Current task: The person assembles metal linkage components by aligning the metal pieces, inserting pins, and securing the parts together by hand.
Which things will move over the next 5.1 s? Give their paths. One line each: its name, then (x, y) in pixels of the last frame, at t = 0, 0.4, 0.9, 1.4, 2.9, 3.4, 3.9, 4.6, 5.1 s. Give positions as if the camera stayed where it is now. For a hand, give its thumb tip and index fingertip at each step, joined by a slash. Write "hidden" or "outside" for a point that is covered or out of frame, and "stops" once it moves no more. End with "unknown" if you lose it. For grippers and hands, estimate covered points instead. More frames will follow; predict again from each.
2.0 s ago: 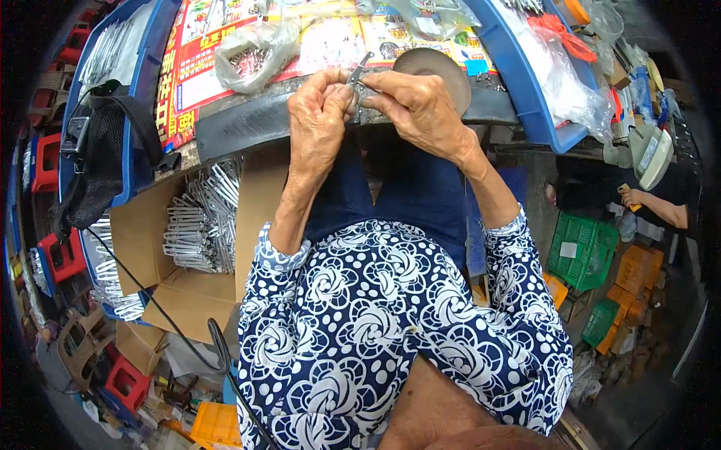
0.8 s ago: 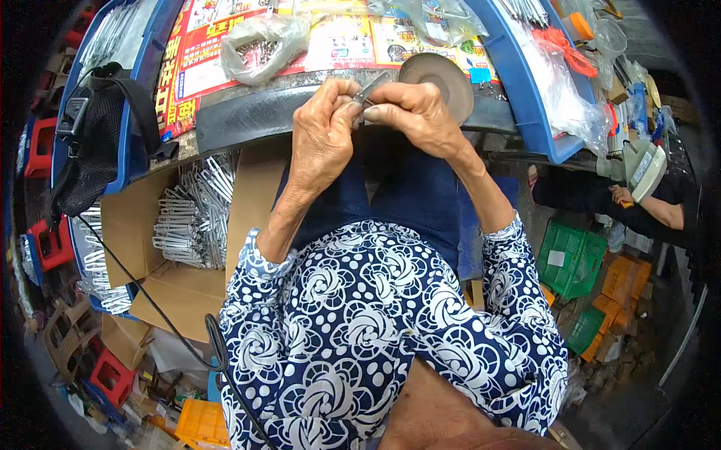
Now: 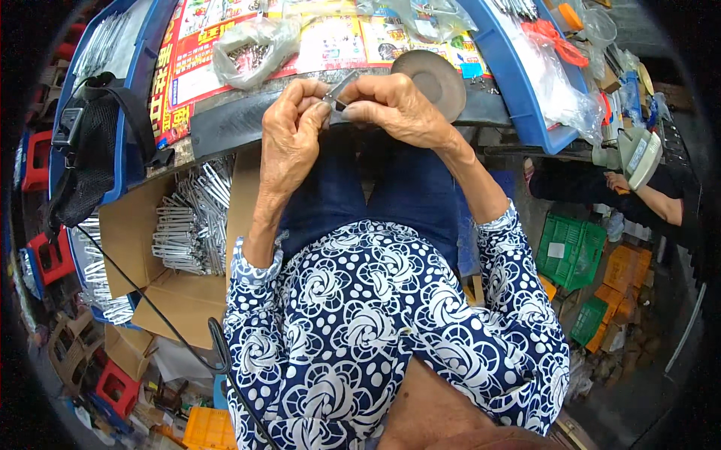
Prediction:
flat metal linkage arm: (331, 98) (325, 100) (320, 100) (314, 93) (302, 85) (315, 95) (316, 80) (300, 109) (302, 88)
thin metal pin: (338, 103) (333, 104) (331, 101) (323, 95) (317, 87) (322, 95) hidden hidden hidden
left hand: (325, 104)/(329, 98) (318, 104)/(322, 99) (314, 101)/(317, 96) (313, 96)/(317, 88) (301, 88)/(303, 85) (315, 95)/(317, 100) (314, 84)/(314, 85) (299, 77)/(298, 78) (302, 83)/(301, 81)
right hand: (347, 113)/(341, 105) (338, 113)/(334, 110) (331, 106)/(330, 101) (331, 107)/(337, 106) (329, 96)/(329, 104) (328, 96)/(332, 103) (329, 91)/(330, 94) (462, 49)/(459, 52) (497, 13)/(489, 15)

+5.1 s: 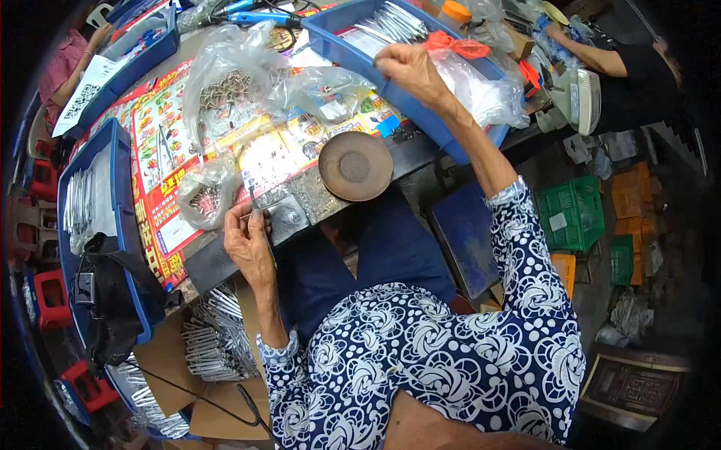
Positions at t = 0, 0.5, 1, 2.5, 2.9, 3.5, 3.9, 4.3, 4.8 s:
flat metal linkage arm: (257, 214) (252, 224) (258, 232) (249, 216) (250, 219) (251, 224) hidden hidden hidden
flat metal linkage arm: hidden hidden hidden hidden (354, 98) (289, 198) (257, 212) (248, 196) (263, 147)
left hand: (255, 209)/(254, 206) (255, 211)/(248, 204) (253, 215)/(247, 210) (244, 224)/(236, 207) (280, 202)/(263, 180) (307, 222)/(291, 183) (282, 229)/(270, 197) (268, 206)/(263, 183) (274, 149)/(280, 148)
right hand: (383, 63)/(379, 67) (361, 69)/(355, 67) (361, 69)/(359, 63) (405, 9)/(409, 7) (344, 53)/(346, 63) (285, 179)/(296, 185) (278, 147)/(276, 140) (283, 147)/(281, 142) (288, 141)/(288, 132)

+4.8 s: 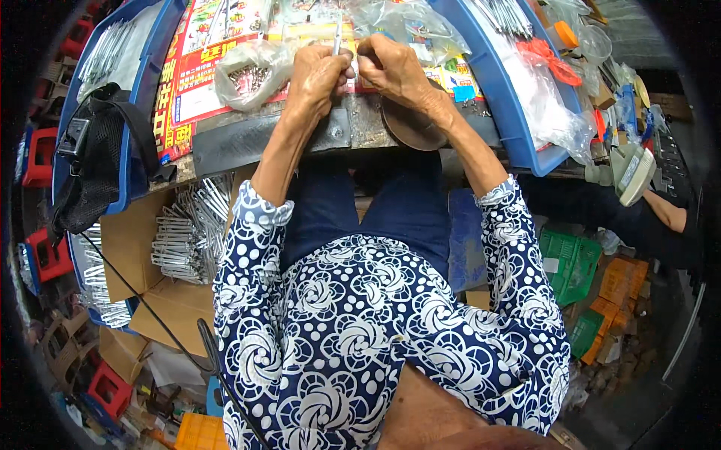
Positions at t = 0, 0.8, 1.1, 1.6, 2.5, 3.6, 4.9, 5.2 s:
flat metal linkage arm: (336, 51) (342, 44) (340, 43) (344, 38) (328, 43) (323, 47) (338, 52) (339, 52)
left hand: (346, 57)/(353, 59) (355, 52)/(354, 59) (355, 51)/(354, 60) (354, 49)/(357, 56) (342, 54)/(342, 57) (336, 56)/(335, 65) (348, 64)/(348, 74) (351, 64)/(352, 73)
right hand: (362, 57)/(366, 49) (365, 56)/(366, 51) (365, 58)/(367, 55) (368, 50)/(359, 41) (426, 41)/(419, 29) (449, 24)/(448, 15) (417, 50)/(419, 52) (410, 48)/(413, 47)

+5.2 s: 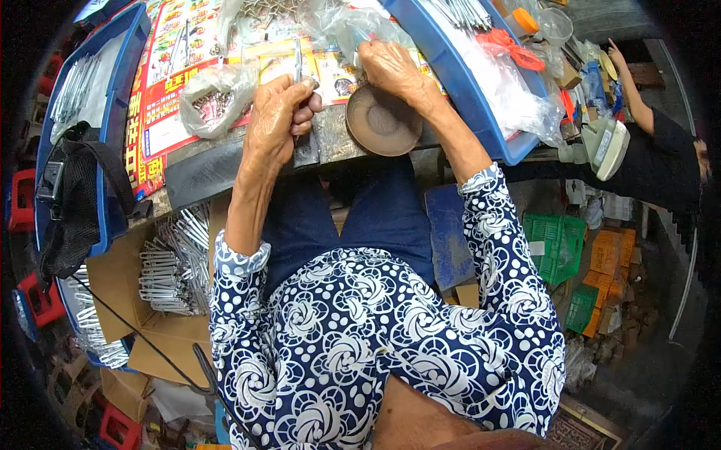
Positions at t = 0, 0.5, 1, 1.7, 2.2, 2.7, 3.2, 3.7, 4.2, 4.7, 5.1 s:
flat metal linkage arm: (299, 70) (301, 69) (307, 72) (309, 71) (321, 75) (322, 75) (316, 82) (310, 96) (314, 95) (316, 99) (320, 98)
thin metal pin: hidden (365, 47) (326, 78) (323, 82) (331, 89) (336, 89) (333, 89) (320, 75) (323, 78) stops
left hand: (311, 80)/(314, 89) (312, 79)/(314, 90) (319, 79)/(321, 89) (315, 81)/(317, 87) (323, 85)/(320, 89) (331, 86)/(334, 98) (327, 89)/(332, 98) (308, 83)/(325, 77) (311, 85)/(327, 78) (315, 89)/(328, 82) (317, 87)/(329, 83)
right hand: (370, 56)/(372, 55) (373, 52)/(376, 48) (333, 78)/(328, 77) (330, 85)/(330, 85) (339, 91)/(337, 92) (344, 94)/(341, 91) (339, 94)/(338, 94) (330, 75)/(328, 78) (333, 75)/(329, 77) (334, 77)/(330, 81) (338, 78)/(334, 82)

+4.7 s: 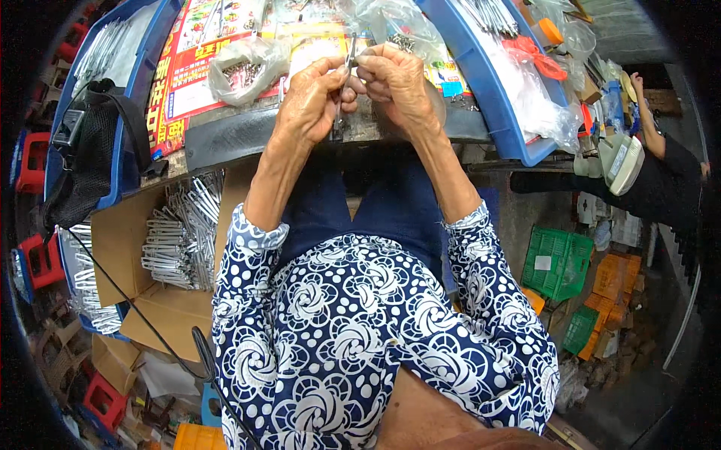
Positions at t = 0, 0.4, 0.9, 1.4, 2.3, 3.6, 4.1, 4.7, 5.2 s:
flat metal linkage arm: (346, 79) (350, 78) (354, 75) (353, 74) (353, 88) (353, 69) (356, 69) (355, 76) (361, 70)
left hand: (346, 68)/(359, 64) (348, 67)/(360, 65) (354, 68)/(359, 72) (355, 69)/(354, 72) (354, 67)/(358, 72) (356, 71)/(352, 67) (359, 73)/(357, 68) (362, 71)/(359, 66) (366, 70)/(357, 64)

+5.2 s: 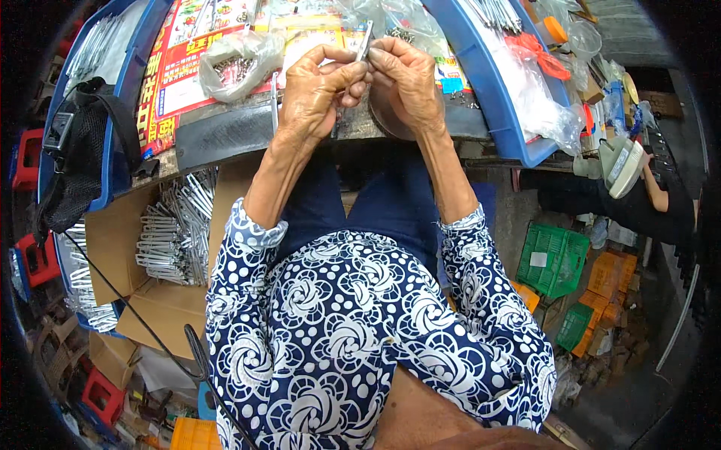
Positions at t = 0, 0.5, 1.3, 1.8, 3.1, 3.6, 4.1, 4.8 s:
flat metal linkage arm: (275, 106) (275, 106) (275, 106) (275, 106) hidden (316, 108) (322, 96) (324, 97)
flat metal linkage arm: (357, 65) (359, 62) (352, 64) (362, 59) (349, 103) (357, 110) (351, 111) (343, 110)
thin metal pin: hidden hidden hidden hidden hidden (320, 86) (324, 96) (324, 102)
left hand: (362, 66)/(353, 59) (366, 67)/(353, 63) (356, 69)/(341, 66) (346, 72)/(336, 66) (294, 96)/(277, 88) (320, 91)/(317, 80) (328, 101)/(321, 89) (327, 104)/(318, 90)
right hand: (376, 50)/(369, 52) (373, 58)/(366, 56) (356, 55)/(356, 56) (361, 50)/(368, 54) (352, 81)/(355, 83) (366, 85)/(347, 87) (362, 86)/(340, 86) (353, 89)/(338, 86)

